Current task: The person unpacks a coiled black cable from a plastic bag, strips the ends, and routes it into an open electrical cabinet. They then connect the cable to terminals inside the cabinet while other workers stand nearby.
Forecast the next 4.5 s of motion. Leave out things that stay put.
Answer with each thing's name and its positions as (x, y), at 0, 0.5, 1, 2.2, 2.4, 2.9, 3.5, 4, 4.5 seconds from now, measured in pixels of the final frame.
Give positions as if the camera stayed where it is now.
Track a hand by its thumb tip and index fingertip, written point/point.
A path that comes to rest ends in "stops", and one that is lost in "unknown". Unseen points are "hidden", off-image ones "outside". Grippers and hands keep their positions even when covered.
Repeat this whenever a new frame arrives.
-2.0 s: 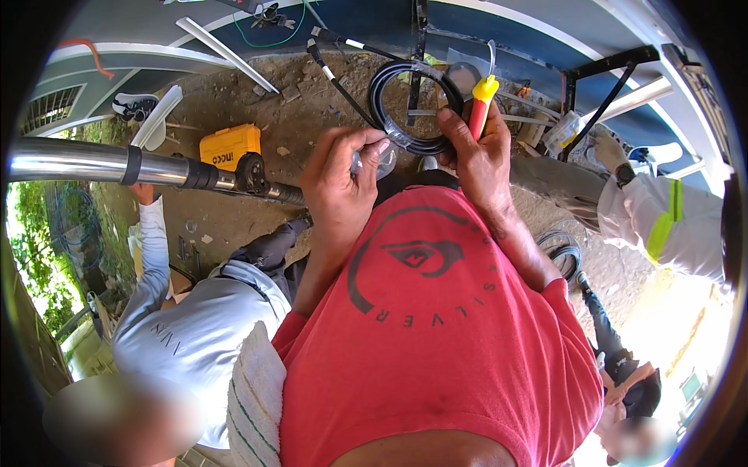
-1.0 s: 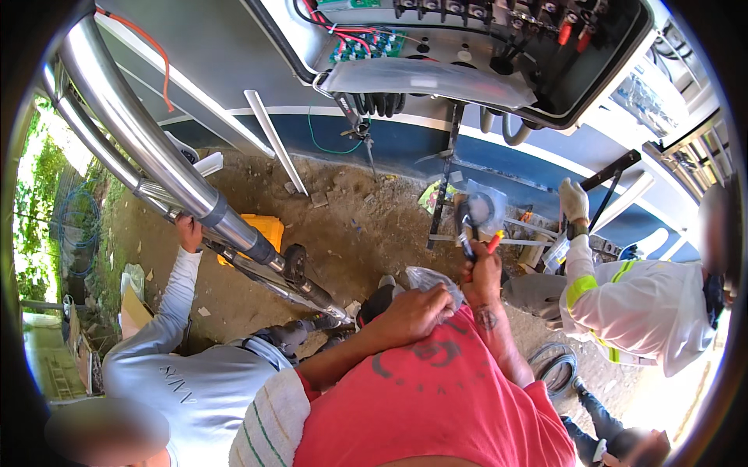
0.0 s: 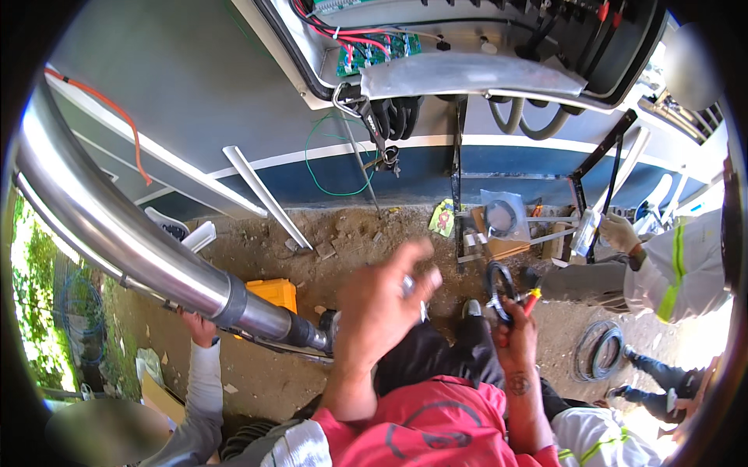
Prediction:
black cable with connectors: (500, 292) (507, 301) (515, 310) (458, 279) (455, 279) (471, 279) (473, 274) (478, 273) (483, 266)
red and yellow hook knife: (533, 298) (534, 309) (560, 327) (536, 306) (517, 331) (522, 299) (512, 296) (547, 302) (533, 314)
empty clear plastic bag: (413, 294) (399, 162) (443, 313) (455, 344) (449, 344) (455, 341) (461, 336) (468, 336) (463, 329)
left hand: (430, 273)/(418, 246) (377, 37)/(352, 3) (466, 286)/(450, 277) (447, 284)/(453, 275) (453, 284)/(452, 280) (456, 294)/(458, 290) (459, 293)/(468, 276) (476, 296)/(473, 272) (467, 285)/(442, 260)
right hand: (510, 304)/(508, 310) (519, 311)/(520, 317) (527, 319)/(526, 324) (494, 300)/(510, 303) (461, 327)/(489, 313) (480, 299)/(485, 293) (480, 294)/(497, 289) (484, 313)/(500, 291) (489, 313)/(504, 296)

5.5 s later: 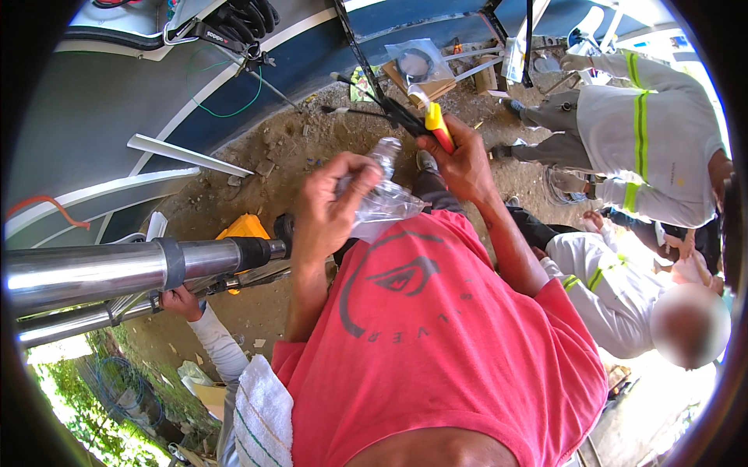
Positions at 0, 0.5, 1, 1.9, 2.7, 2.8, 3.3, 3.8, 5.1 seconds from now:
black cable with connectors: (404, 117) (413, 126) (410, 132) (431, 113) (384, 122) (385, 122) (408, 131) (408, 149) (416, 175)
red and yellow hook knife: (435, 120) (471, 116) (464, 128) outside outside outside hidden hidden hidden
empty clear plastic bag: (383, 204) (359, 182) (378, 197) (402, 178) (392, 171) (390, 172) (400, 194) (397, 204) (411, 216)
left hand: (374, 167)/(371, 168) (364, 155)/(352, 142) (383, 155)/(350, 131) (418, 138)/(406, 120) (416, 165)/(392, 145) (417, 168)/(394, 147) (414, 170)/(399, 146) (410, 171)/(408, 129) (393, 162)/(385, 153)
right hand: (420, 140)/(428, 129) (448, 131)/(439, 125) (447, 134)/(435, 128) (457, 121)/(444, 109) (430, 136)/(422, 145) (426, 134)/(421, 146) (434, 133)/(422, 135) (426, 142)/(417, 140) (416, 171)/(410, 152)

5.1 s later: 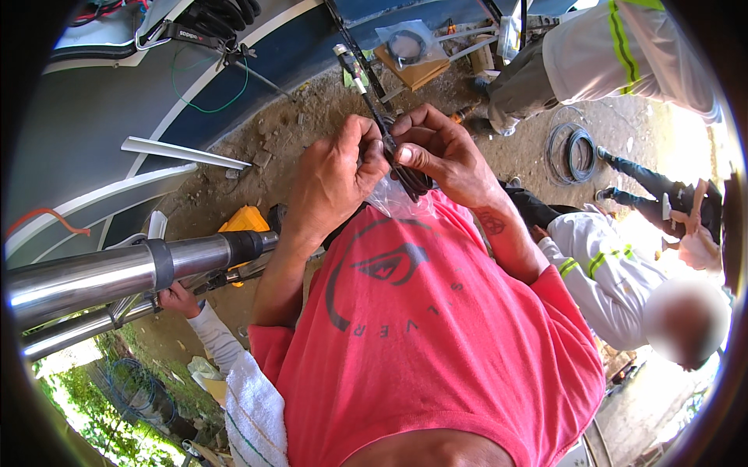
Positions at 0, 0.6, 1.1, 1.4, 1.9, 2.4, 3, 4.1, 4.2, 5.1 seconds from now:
black cable with connectors: (403, 158) (408, 150) (414, 144) (404, 137) (405, 127) (409, 137) (413, 126) (411, 136) (423, 130) (457, 110)
empty clear plastic bag: (400, 201) (405, 207) (392, 185) (395, 177) (393, 190) (415, 203) (422, 183) (361, 161) (345, 169) (348, 194)
left hand: (378, 145)/(369, 136) (384, 158)/(379, 159) (397, 145)/(386, 127) (391, 138)/(385, 135) (393, 132)/(396, 143) (405, 153)/(410, 137) (427, 148)/(423, 143) (379, 97)/(376, 75) (365, 121)/(351, 93) (339, 128)/(331, 128)
right hand: (402, 153)/(396, 134) (404, 157)/(405, 141) (416, 133)/(417, 128) (413, 148)/(414, 125) (398, 159)/(408, 131) (428, 126)/(424, 138) (430, 118)/(420, 117) (399, 149)/(416, 133) (412, 128)/(429, 128) (469, 91)/(450, 99)

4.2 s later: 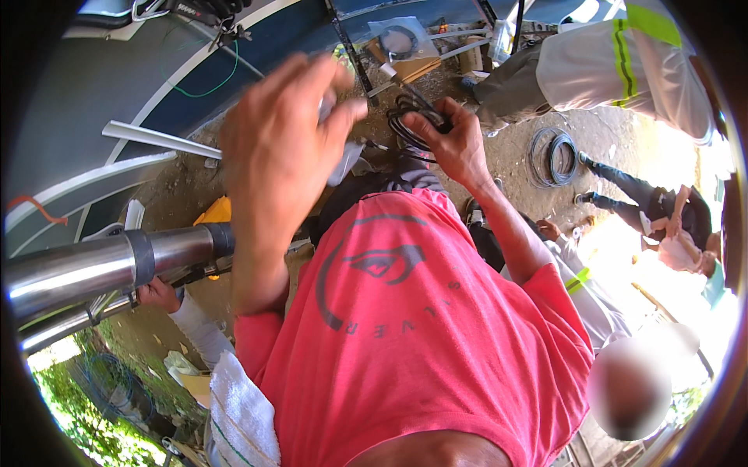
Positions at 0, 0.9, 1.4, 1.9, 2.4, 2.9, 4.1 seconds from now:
black cable with connectors: (418, 125) (453, 107) (449, 124) (456, 119) (479, 104) (474, 94) (366, 107)
empty clear plastic bag: (344, 159) (333, 187) (360, 106) (336, 131) (390, 24) (401, 38) (401, 39)
left hand: (367, 110)/(355, 80) (328, 119)/(319, 119) (325, 96)/(322, 106) (320, 121)/(326, 128) (408, 35)/(402, 41) (421, 65)/(411, 58) (337, 71)/(381, 79)
right hand: (407, 122)/(423, 123) (467, 89)/(446, 95) (460, 107)/(444, 112) (467, 104)/(453, 111) (494, 96)/(478, 99) (494, 91)/(473, 90) (363, 110)/(364, 119)

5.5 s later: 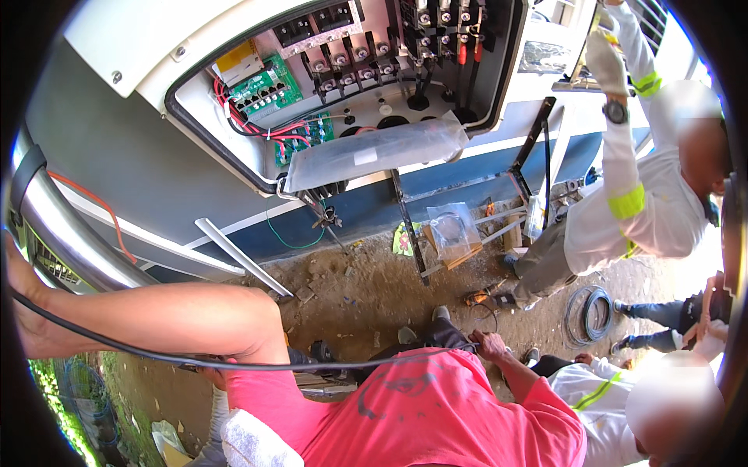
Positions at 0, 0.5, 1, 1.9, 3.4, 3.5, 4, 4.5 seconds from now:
black cable with connectors: (374, 363) (402, 378) (439, 370) (537, 236) (547, 295) (509, 293) (446, 279) (477, 273)
plastic-wrapped clear cover panel: (374, 154) (374, 154) (374, 154) (374, 154) (443, 233) (454, 231) (462, 229) (450, 225)
right hand: (471, 340)/(474, 337) (496, 288)/(498, 294) (520, 246)/(509, 255) (498, 207)/(485, 216) (465, 264)/(461, 263) (470, 264)/(471, 266) (464, 247)/(471, 247) (477, 262)/(481, 265)

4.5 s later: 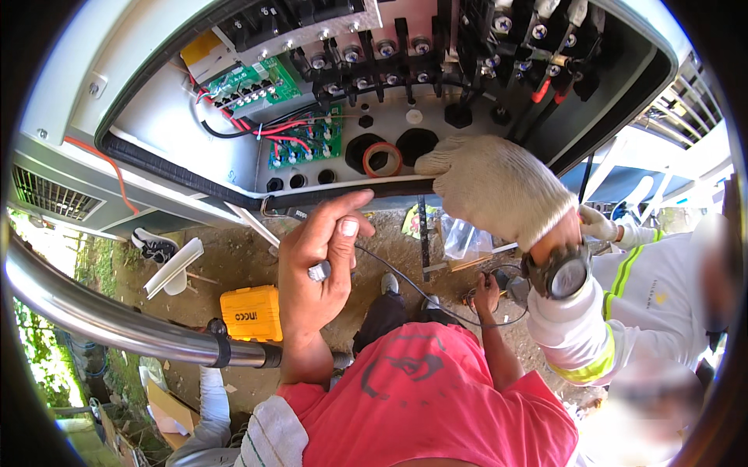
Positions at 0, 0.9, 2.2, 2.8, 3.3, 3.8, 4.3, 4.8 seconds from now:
black cable with connectors: (473, 306) (483, 277) (478, 285) (475, 287) (474, 285) (465, 266) (469, 252) (458, 260)
left hand: (355, 220)/(366, 199) (418, 149)/(428, 144) (400, 145)/(412, 138) (395, 144)/(409, 138) (390, 145)/(405, 137) (382, 133)/(397, 124) (386, 115)/(395, 117) (405, 125)/(407, 122)
right hand: (481, 276)/(484, 278) (475, 275)/(472, 274) (475, 282)/(473, 284) (470, 281)/(468, 283) (468, 281)/(466, 286) (455, 270)/(459, 273) (461, 251)/(464, 249) (457, 259)/(461, 255)

